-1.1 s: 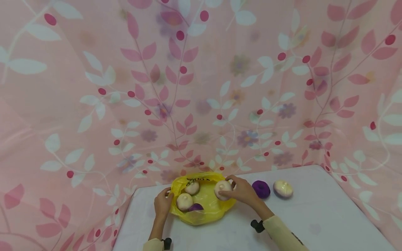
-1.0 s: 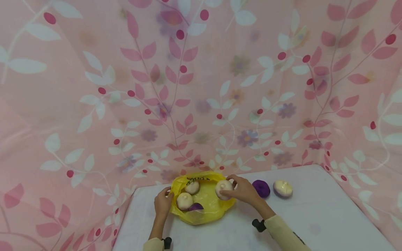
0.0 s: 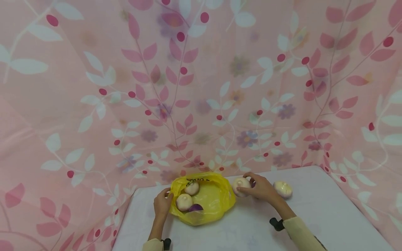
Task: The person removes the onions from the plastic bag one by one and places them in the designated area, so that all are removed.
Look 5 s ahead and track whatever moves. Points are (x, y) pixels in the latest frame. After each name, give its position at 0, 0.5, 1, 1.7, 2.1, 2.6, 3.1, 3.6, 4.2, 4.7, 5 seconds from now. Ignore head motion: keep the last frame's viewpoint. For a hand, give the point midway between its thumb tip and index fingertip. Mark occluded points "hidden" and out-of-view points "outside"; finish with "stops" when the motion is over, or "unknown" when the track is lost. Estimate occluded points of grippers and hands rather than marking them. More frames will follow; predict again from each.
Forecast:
white and purple onion: (241, 187) (251, 186) (260, 185) (274, 182) (281, 182) (289, 180) (294, 180) (299, 181) (302, 185) (302, 188) (303, 189)
right hand: (240, 185) (251, 184) (259, 182) (274, 179) (283, 178) (292, 178) (298, 177) (303, 179) (305, 183) (306, 186) (307, 186)

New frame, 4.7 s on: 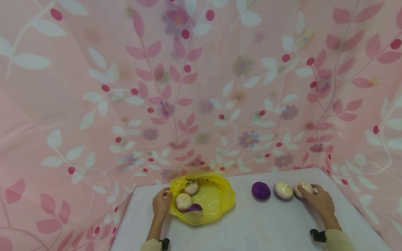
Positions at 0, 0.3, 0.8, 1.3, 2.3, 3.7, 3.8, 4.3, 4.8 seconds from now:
right hand: (307, 187) (308, 188) (313, 188) (311, 184) (288, 182) (258, 187) (255, 188) (241, 193) (233, 196)

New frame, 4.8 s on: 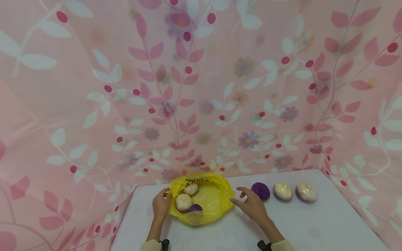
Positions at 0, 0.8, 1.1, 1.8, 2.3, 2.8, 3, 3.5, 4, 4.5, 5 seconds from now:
purple onion: (195, 210) (195, 210) (195, 210) (195, 210) (195, 210) (195, 210) (195, 210) (196, 208) (196, 209) (198, 207) (203, 204)
right hand: (232, 196) (220, 199) (215, 201) (203, 203) (197, 203) (193, 204) (193, 206) (193, 208) (193, 210) (195, 206) (200, 202)

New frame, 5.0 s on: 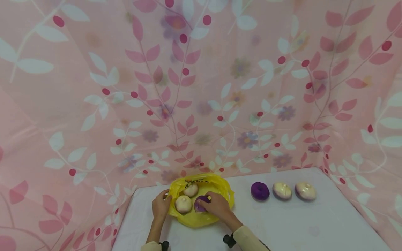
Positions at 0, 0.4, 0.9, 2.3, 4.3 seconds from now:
purple onion: (202, 204) (207, 200) (214, 197) (234, 197) (263, 208)
right hand: (200, 202) (205, 197) (215, 192) (234, 193) (265, 202)

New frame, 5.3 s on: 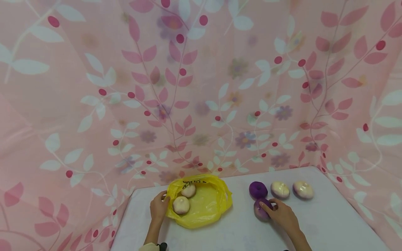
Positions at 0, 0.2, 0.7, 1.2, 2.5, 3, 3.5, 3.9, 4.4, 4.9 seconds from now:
right hand: (264, 205) (266, 205) (266, 199) (258, 195) (221, 196) (210, 198) (196, 199) (188, 199) (184, 202) (183, 201)

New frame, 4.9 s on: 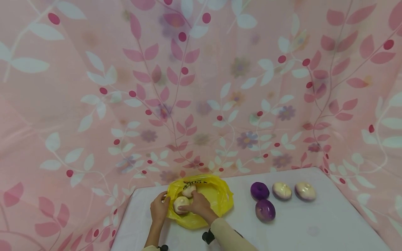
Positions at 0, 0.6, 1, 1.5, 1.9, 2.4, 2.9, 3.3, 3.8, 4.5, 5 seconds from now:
white onion: (182, 205) (182, 205) (182, 205) (182, 206) (182, 207) (185, 206) (191, 204) (197, 203) (205, 202) (216, 201) (226, 200)
right hand: (184, 202) (184, 198) (183, 201) (183, 202) (182, 203) (184, 202) (190, 202) (197, 202) (205, 201) (217, 199) (226, 199)

